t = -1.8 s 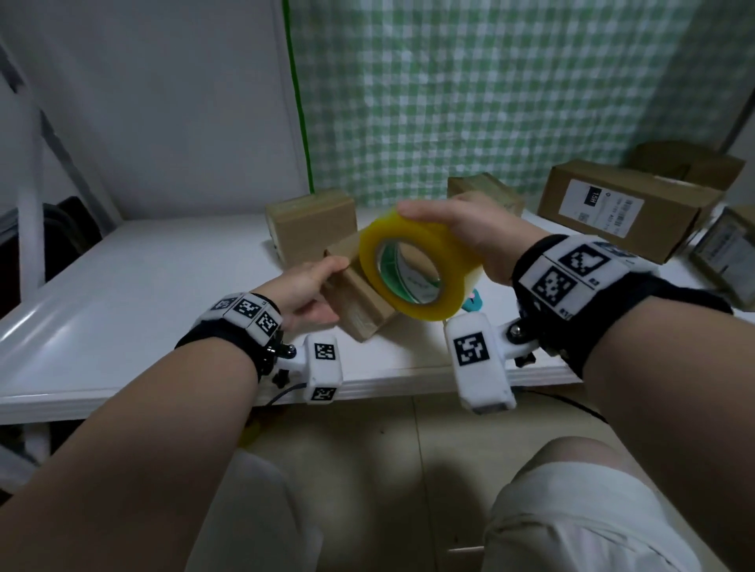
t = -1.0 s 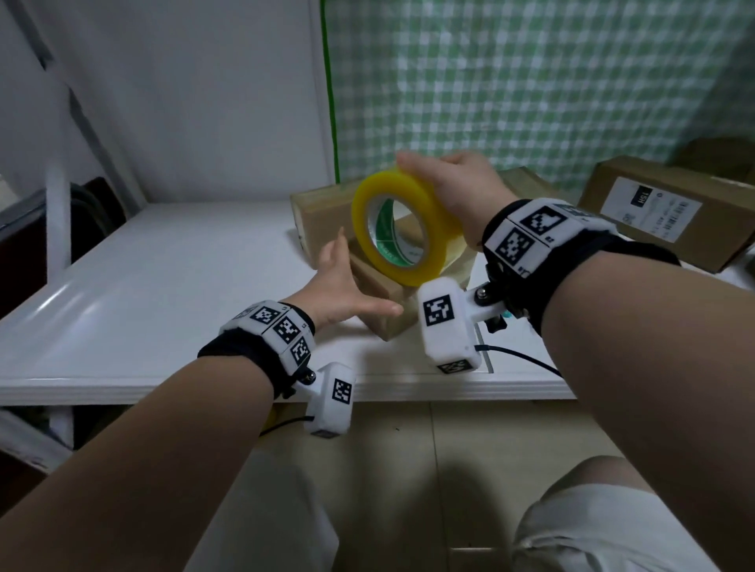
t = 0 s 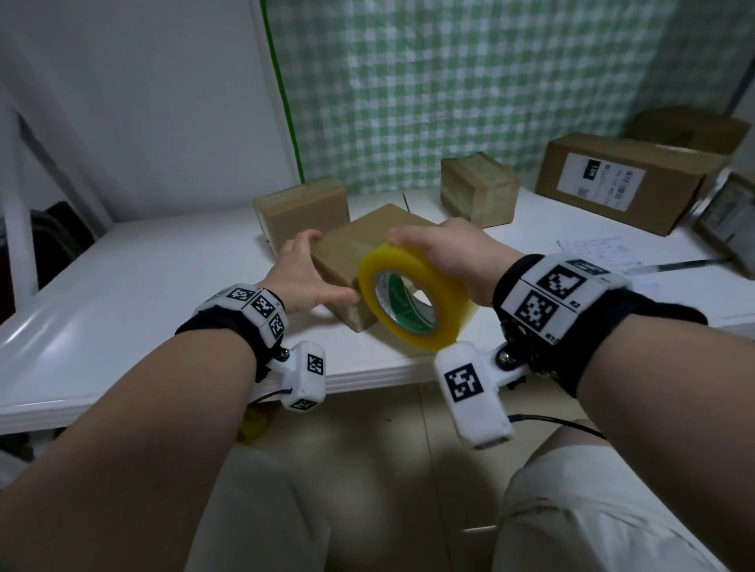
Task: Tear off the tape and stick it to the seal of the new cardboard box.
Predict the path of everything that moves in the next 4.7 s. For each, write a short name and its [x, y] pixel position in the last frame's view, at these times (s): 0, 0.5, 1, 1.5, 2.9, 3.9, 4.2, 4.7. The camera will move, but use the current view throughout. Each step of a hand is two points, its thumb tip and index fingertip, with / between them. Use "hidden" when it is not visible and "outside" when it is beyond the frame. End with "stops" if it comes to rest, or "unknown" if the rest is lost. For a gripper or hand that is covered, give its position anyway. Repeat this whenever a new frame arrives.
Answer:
yellow tape roll: [413, 297] [419, 291] [361, 213] [363, 222] [364, 227] [403, 279] [411, 293] [412, 295]
taped cardboard box: [375, 262] [381, 252] [368, 275] [371, 277] [371, 281] [368, 275] stops
left hand: [357, 296]/[319, 235] [360, 261]/[321, 244] [352, 266]/[336, 235] [367, 287]/[325, 227] [325, 252]/[326, 257] [364, 295]/[320, 236] [362, 296]/[327, 238] [369, 298]/[338, 235]
right hand: [378, 232]/[397, 256] [382, 234]/[404, 248] [326, 129]/[360, 170] [339, 144]/[366, 181] [343, 168]/[371, 180] [367, 209]/[398, 233] [376, 226]/[401, 247] [375, 229]/[400, 249]

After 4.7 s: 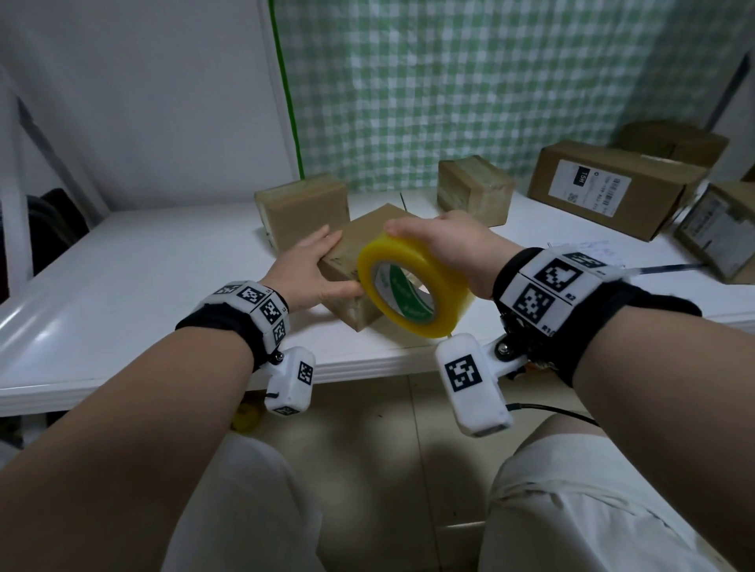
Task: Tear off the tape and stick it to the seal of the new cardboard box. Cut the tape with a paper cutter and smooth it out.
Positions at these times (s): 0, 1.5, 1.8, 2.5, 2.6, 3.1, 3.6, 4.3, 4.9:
yellow tape roll: [412, 287] [419, 336] [397, 310] [396, 304] [394, 303] [353, 298] [359, 302] stops
taped cardboard box: [372, 264] [384, 261] [391, 245] [386, 239] [386, 239] [386, 239] [386, 239] [428, 250] [429, 247]
small teal paper cutter: [454, 273] [454, 273] [454, 273] [454, 273] [454, 273] [449, 280] [426, 227] [373, 219] [377, 219]
left hand: [370, 290]/[339, 229] [383, 275]/[337, 233] [369, 255]/[337, 230] [376, 258]/[371, 262] [376, 261]/[370, 264] [344, 259]/[353, 256] [369, 257]/[374, 256] [384, 255]/[389, 262] [386, 254]/[389, 266]
right hand: [379, 222]/[401, 243] [384, 273]/[404, 291] [390, 263]/[391, 276] [443, 254]/[438, 261] [454, 265]/[441, 260] [452, 285]/[455, 279] [407, 248]/[418, 246] [374, 245]/[367, 237] [367, 242]/[374, 235]

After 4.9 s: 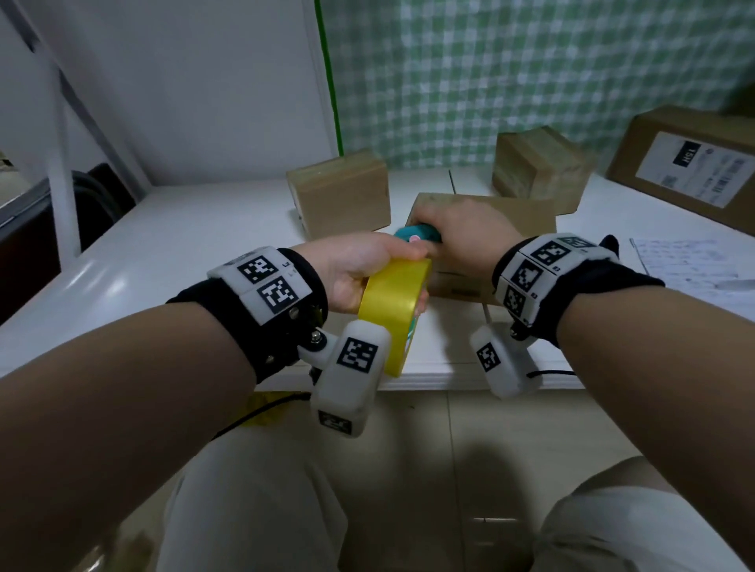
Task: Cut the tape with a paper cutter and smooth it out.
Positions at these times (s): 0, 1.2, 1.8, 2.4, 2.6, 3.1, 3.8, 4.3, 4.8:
yellow tape roll: [394, 309] [391, 328] [385, 327] [379, 329] [369, 331] [357, 309] [338, 320] [339, 325] [314, 292]
small teal paper cutter: [418, 235] [422, 236] [418, 243] [419, 247] [433, 249] [423, 223] [399, 216] [398, 217] [402, 263]
left hand: [428, 256]/[431, 271] [407, 267]/[416, 285] [403, 269]/[409, 284] [398, 267]/[404, 288] [387, 270]/[392, 289] [375, 251]/[383, 232] [372, 266]/[375, 224] [370, 277]/[377, 243] [354, 284]/[338, 225]
right hand: [407, 237]/[416, 228] [411, 245]/[415, 234] [410, 251]/[407, 236] [417, 252]/[413, 240] [432, 250]/[422, 250] [428, 229]/[397, 231] [380, 241]/[384, 247] [365, 242]/[384, 249] [428, 259]/[403, 260]

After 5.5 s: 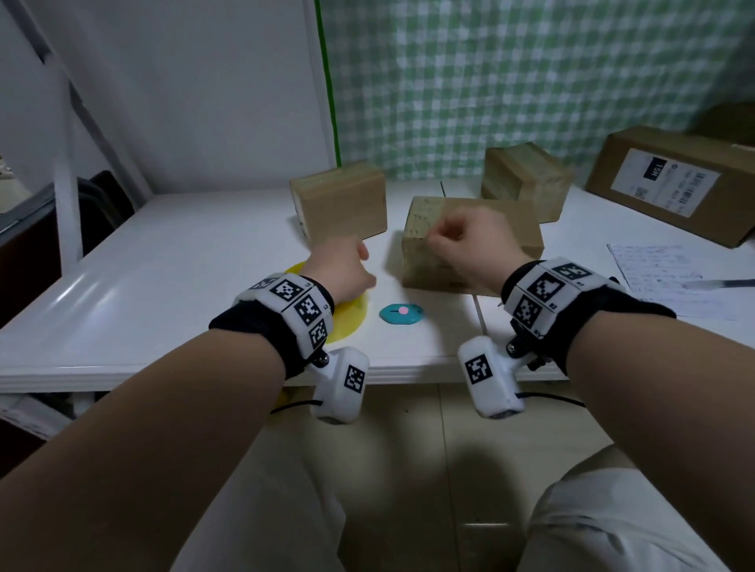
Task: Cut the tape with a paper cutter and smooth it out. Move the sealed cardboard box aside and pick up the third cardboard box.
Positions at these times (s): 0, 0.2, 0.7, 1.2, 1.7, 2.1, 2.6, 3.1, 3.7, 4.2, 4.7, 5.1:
taped cardboard box: [472, 244] [471, 244] [487, 249] [488, 250] [492, 251] [466, 249] [479, 192] [493, 184] stops
cardboard box with torn corners: [340, 204] [340, 204] [340, 204] [340, 204] [340, 204] [340, 204] [340, 204] [340, 204] [343, 202] [397, 211] [454, 234] [483, 265]
left hand: [372, 275]/[364, 255] [415, 252]/[401, 217] [473, 248]/[454, 210] [463, 281]/[453, 211] [455, 275]/[441, 208] [433, 242]/[418, 228] [458, 199]/[440, 174] [446, 181]/[447, 173] [340, 183]/[318, 176] [376, 214]/[372, 173] [408, 220]/[410, 201] [436, 265]/[413, 237]
right hand: [432, 235]/[427, 241] [458, 216]/[455, 207] [484, 221]/[478, 211] [484, 223]/[476, 211] [489, 234]/[513, 208] [490, 274]/[503, 209] [472, 203]/[504, 175] [473, 175]/[522, 170] [444, 187]/[460, 178] [431, 194]/[438, 184] [504, 190]/[501, 206] [540, 244]/[531, 246]

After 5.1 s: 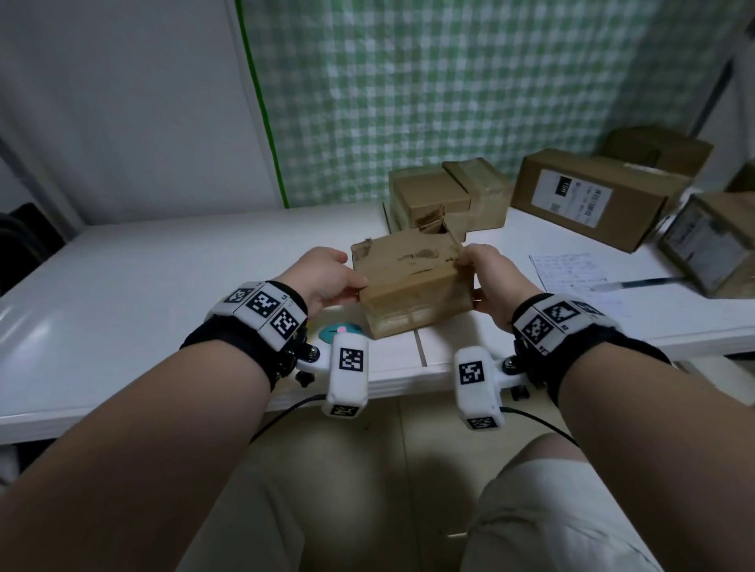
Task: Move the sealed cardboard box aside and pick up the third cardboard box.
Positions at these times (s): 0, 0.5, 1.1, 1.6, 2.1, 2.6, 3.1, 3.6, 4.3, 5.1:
cardboard box with torn corners: [413, 281] [420, 285] [394, 284] [409, 288] [391, 309] stops
left hand: [366, 284]/[347, 258] [367, 304]/[367, 254] [352, 291]/[352, 252] [443, 295]/[395, 246] [430, 322]/[422, 282] [445, 333]/[420, 286] [386, 344]/[395, 319] [378, 315]/[385, 315] [379, 312]/[363, 294] [365, 299]/[368, 298]
right hand: [458, 259]/[452, 261] [470, 226]/[449, 256] [439, 253]/[435, 266] [419, 257]/[433, 283] [417, 292]/[429, 286] [421, 311]/[423, 308] [410, 280]/[407, 256] [409, 289]/[407, 268] [410, 290]/[407, 277] [410, 288]/[411, 270]

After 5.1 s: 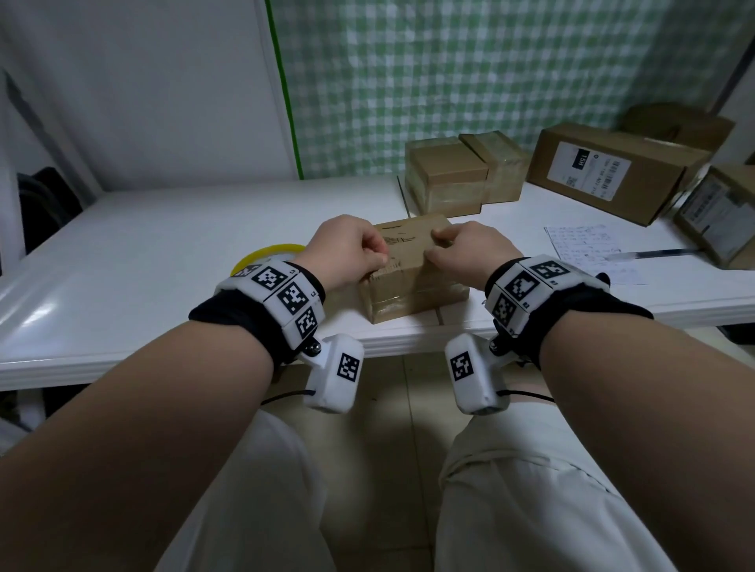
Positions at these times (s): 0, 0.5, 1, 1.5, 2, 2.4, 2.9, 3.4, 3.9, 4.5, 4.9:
left hand: [387, 255]/[390, 255] [399, 262]/[386, 257] [379, 260]/[390, 256] [369, 262]/[378, 247] [380, 261]/[384, 229] [370, 262]/[369, 254] [361, 263]/[368, 250] [367, 262]/[374, 249] [374, 266]/[378, 247] [374, 266]/[373, 244] [369, 257]/[368, 242]
right hand: [431, 247]/[431, 232] [433, 247]/[432, 235] [433, 246]/[433, 233] [430, 246]/[431, 230] [428, 247]/[433, 230] [429, 246]/[431, 229] [430, 246]/[432, 229] [430, 247]/[432, 230] [428, 246]/[431, 230] [466, 242]/[444, 229] [481, 252]/[459, 252]

